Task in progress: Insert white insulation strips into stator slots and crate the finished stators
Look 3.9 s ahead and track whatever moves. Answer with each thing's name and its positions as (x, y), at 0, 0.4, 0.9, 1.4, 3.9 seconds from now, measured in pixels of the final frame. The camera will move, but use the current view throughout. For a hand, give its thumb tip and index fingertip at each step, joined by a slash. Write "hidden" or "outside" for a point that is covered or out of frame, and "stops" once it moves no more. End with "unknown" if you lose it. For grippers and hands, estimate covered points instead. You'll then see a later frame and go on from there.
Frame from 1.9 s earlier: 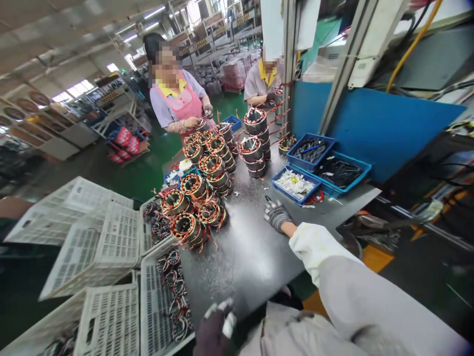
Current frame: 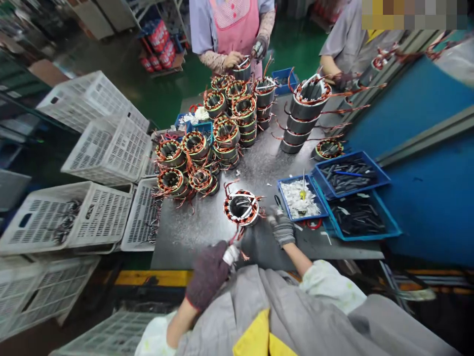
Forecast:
copper-wound stator with white insulation: (241, 208) (241, 208) (242, 207) (245, 207) (253, 206)
left hand: (228, 249)/(228, 244) (208, 215)/(213, 204) (233, 187)/(238, 184) (237, 211)/(225, 195) (248, 199)/(248, 190)

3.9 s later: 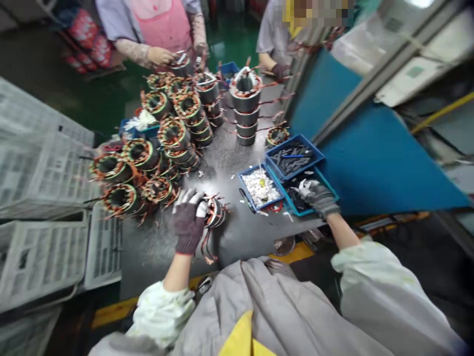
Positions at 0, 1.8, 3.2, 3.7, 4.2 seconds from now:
copper-wound stator with white insulation: (208, 211) (204, 213) (197, 211) stops
right hand: (294, 186)/(295, 188) (222, 199)/(222, 201) (219, 212)/(219, 211) (269, 179)/(271, 181) (277, 167)/(275, 169)

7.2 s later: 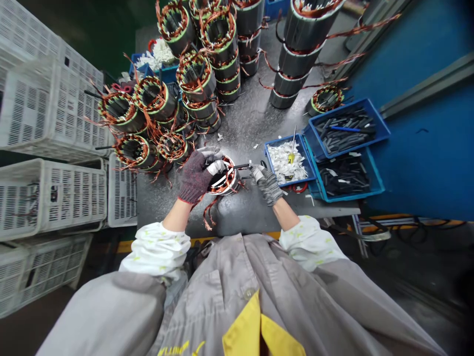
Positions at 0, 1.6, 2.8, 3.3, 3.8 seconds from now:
copper-wound stator with white insulation: (221, 176) (220, 175) (201, 173) (172, 194) (169, 197)
left hand: (220, 163)/(219, 156) (220, 164)/(218, 157) (220, 183)/(214, 176) (189, 198)/(182, 192) (225, 191)/(220, 181)

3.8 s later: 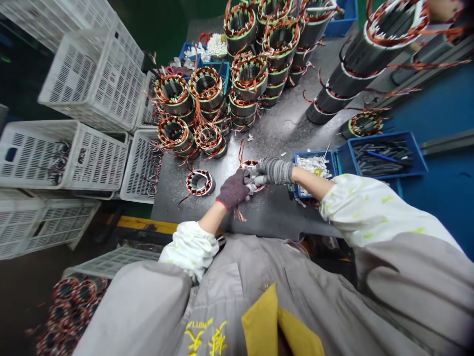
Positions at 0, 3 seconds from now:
right hand: (246, 173)/(250, 172) (259, 191)/(255, 186)

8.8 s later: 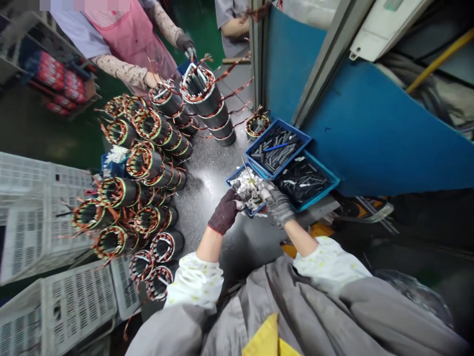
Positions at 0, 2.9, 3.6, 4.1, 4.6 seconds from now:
large stator with red leads: (200, 89) outside outside hidden outside
large stator with red leads: (213, 114) (200, 246) stops
large stator with red leads: (221, 128) (213, 255) hidden hidden (210, 246)
large stator with red leads: (226, 137) (222, 257) hidden hidden (218, 247)
left hand: (243, 207)/(246, 185) (199, 251)/(188, 238) (167, 239)/(169, 228) (166, 240)/(168, 231) (167, 234)/(167, 227)
right hand: (263, 191)/(257, 188) (290, 190)/(294, 191) (219, 213)/(216, 209) (195, 221)/(190, 213) (288, 188)/(289, 186)

